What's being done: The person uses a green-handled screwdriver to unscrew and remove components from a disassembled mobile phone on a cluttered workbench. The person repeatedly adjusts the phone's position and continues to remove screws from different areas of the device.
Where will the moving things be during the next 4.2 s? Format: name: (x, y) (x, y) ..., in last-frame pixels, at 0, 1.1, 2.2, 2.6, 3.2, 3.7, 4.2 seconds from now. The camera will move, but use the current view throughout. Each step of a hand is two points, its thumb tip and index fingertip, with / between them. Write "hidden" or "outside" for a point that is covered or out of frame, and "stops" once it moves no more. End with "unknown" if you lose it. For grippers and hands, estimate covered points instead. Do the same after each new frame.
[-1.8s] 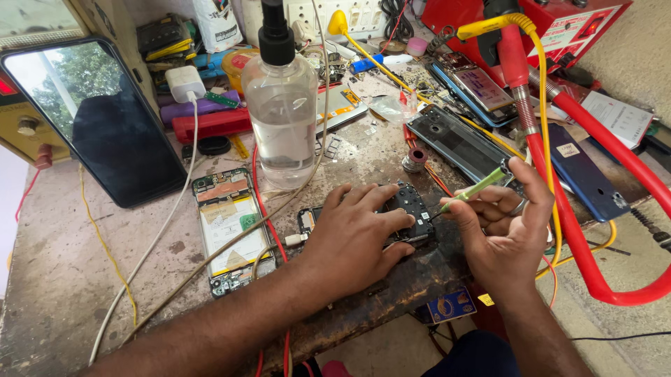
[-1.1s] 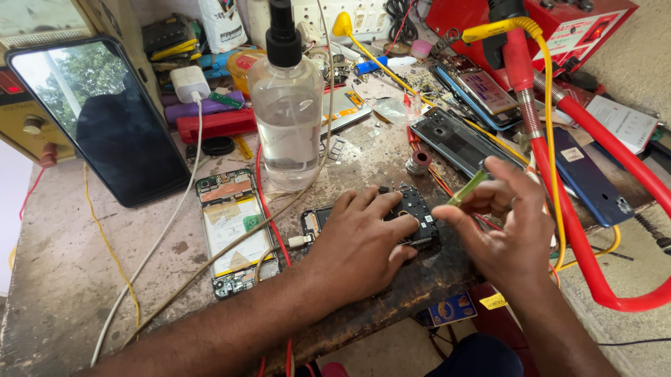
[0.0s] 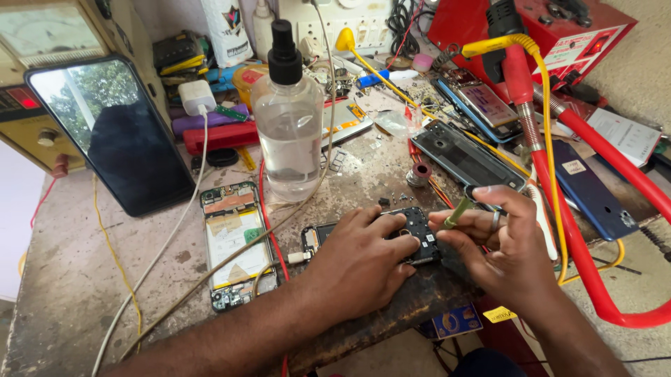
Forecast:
green-handled screwdriver: (456, 214) (450, 164) (422, 173) stops
right hand: (447, 237)/(478, 195) (431, 182)/(476, 143) (405, 193)/(449, 145) stops

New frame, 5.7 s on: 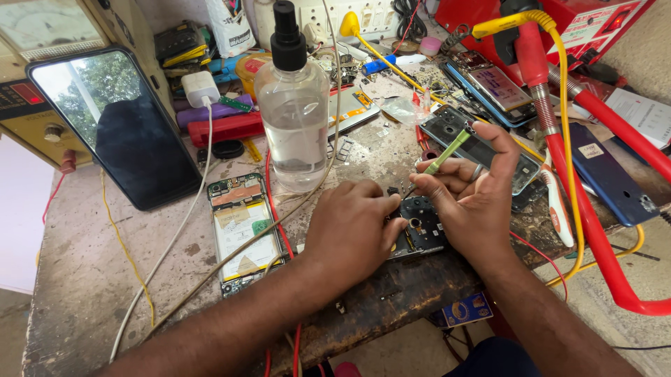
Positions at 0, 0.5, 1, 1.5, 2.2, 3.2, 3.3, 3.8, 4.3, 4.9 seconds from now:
green-handled screwdriver: (441, 158) (435, 163) (435, 163) (434, 164) (426, 170) (409, 162) (417, 169) (415, 164) (451, 142) (432, 152)
opened black phone with black battery: (390, 231) (387, 231) (385, 231) (384, 231) (382, 231) (373, 233) stops
left hand: (404, 226)/(399, 205) (405, 226)/(394, 201) (405, 225)/(390, 195) (406, 226)/(391, 201) (404, 226)/(395, 200) (434, 282)/(397, 208) (434, 286)/(399, 216) (438, 298)/(403, 217) (415, 271)/(400, 216) (403, 260)/(393, 220)
right hand: (419, 179)/(472, 131) (415, 184)/(463, 138) (416, 186)/(463, 140) (416, 186)/(461, 143) (412, 191)/(450, 150) (401, 188)/(432, 137) (402, 185)/(440, 141) (406, 187)/(433, 142) (429, 163)/(490, 112) (416, 172)/(458, 130)

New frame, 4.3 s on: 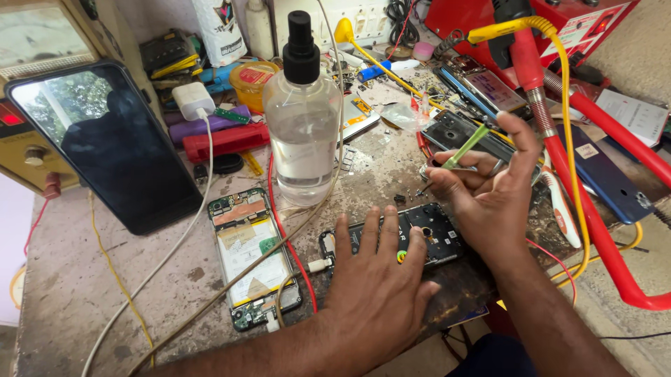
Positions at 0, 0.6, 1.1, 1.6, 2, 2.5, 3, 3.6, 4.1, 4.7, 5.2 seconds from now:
green-handled screwdriver: (459, 155) (440, 164) (464, 174) (461, 184) (462, 185) (459, 186) (456, 192) (443, 206) (446, 194) (440, 207) (463, 175)
left hand: (432, 287)/(413, 231) (419, 276)/(405, 235) (419, 276)/(397, 229) (417, 275)/(396, 231) (417, 275)/(396, 229) (418, 276)/(396, 229) (418, 274)/(398, 230) (419, 275)/(399, 226) (410, 276)/(423, 246) (415, 277)/(425, 252) (415, 278)/(420, 256)
right hand: (437, 175)/(498, 125) (423, 185)/(466, 142) (442, 195)/(499, 143) (440, 209)/(494, 153) (440, 210)/(494, 155) (437, 212)/(489, 157) (434, 216)/(487, 163) (429, 231)/(471, 178) (434, 227)/(475, 177) (435, 230)/(465, 187) (439, 202)/(492, 152)

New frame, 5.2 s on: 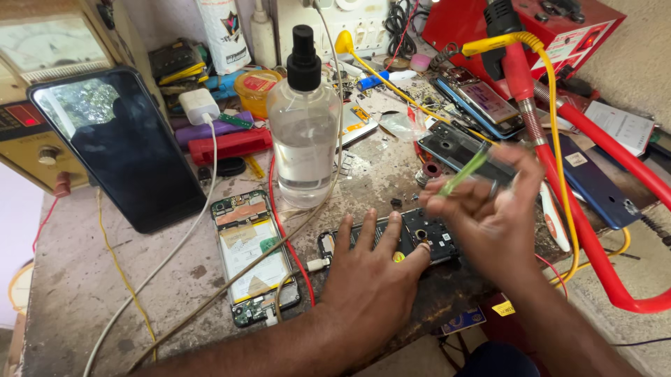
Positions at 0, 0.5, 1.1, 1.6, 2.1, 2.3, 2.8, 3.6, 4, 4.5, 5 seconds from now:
green-handled screwdriver: (458, 178) (386, 144) (411, 143) (474, 203) (467, 208) (465, 208) (472, 206) (473, 215) (476, 214) (473, 216) (467, 216)
left hand: (411, 276)/(417, 255) (410, 276)/(415, 254) (415, 273)/(401, 241) (413, 272)/(398, 230) (413, 274)/(402, 234) (413, 273)/(409, 242) (413, 272)/(413, 256) (414, 274)/(416, 252) (414, 274)/(418, 250) stops
right hand: (436, 204)/(486, 156) (375, 164)/(404, 114) (393, 166)/(433, 110) (456, 226)/(509, 167) (450, 232)/(498, 174) (448, 232)/(497, 174) (449, 229)/(504, 175) (451, 238)/(506, 186) (451, 237)/(509, 186) (450, 239)/(505, 188) (447, 240)/(499, 189)

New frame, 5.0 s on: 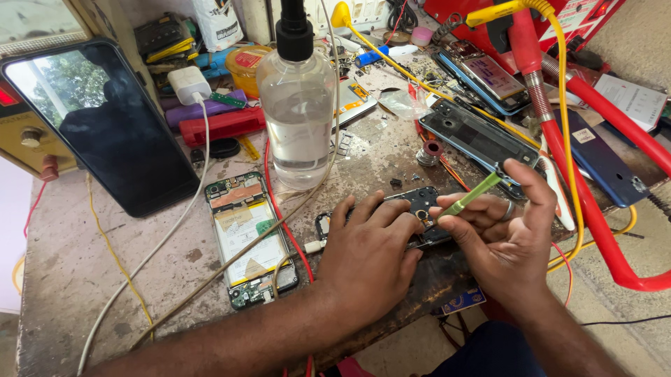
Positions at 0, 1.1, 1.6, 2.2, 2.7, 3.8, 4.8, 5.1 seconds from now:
green-handled screwdriver: (469, 197) (457, 203) (467, 229) (454, 202) (457, 215) (444, 146) (471, 192) (467, 192)
opened black phone with black battery: (385, 224) (392, 237) (392, 237) (392, 237) (392, 225) (389, 227) stops
left hand: (415, 257)/(415, 229) (480, 286)/(471, 284) (521, 319)/(534, 337) (418, 203)/(416, 196) (410, 272)/(398, 245) (393, 263)/(397, 245) stops
right hand: (448, 222)/(503, 168) (454, 213)/(476, 178) (454, 244)/(481, 194) (439, 226)/(486, 175) (437, 232)/(489, 189) (426, 167)/(474, 115) (453, 219)/(505, 152) (451, 219)/(499, 154)

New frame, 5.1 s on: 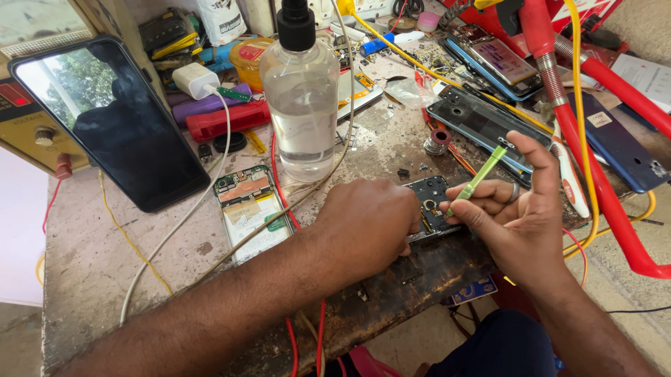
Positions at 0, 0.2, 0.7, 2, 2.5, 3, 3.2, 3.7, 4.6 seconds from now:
green-handled screwdriver: (477, 178) (477, 178) (471, 189) (468, 209) (461, 125) (432, 130) (438, 127) (480, 138) (498, 151)
right hand: (460, 206)/(510, 138) (459, 209)/(511, 141) (455, 219)/(504, 154) (452, 233)/(499, 188) (442, 150)/(489, 93) (420, 152)/(452, 98) (424, 148)/(461, 94) (459, 161)/(516, 102) (474, 171)/(538, 115)

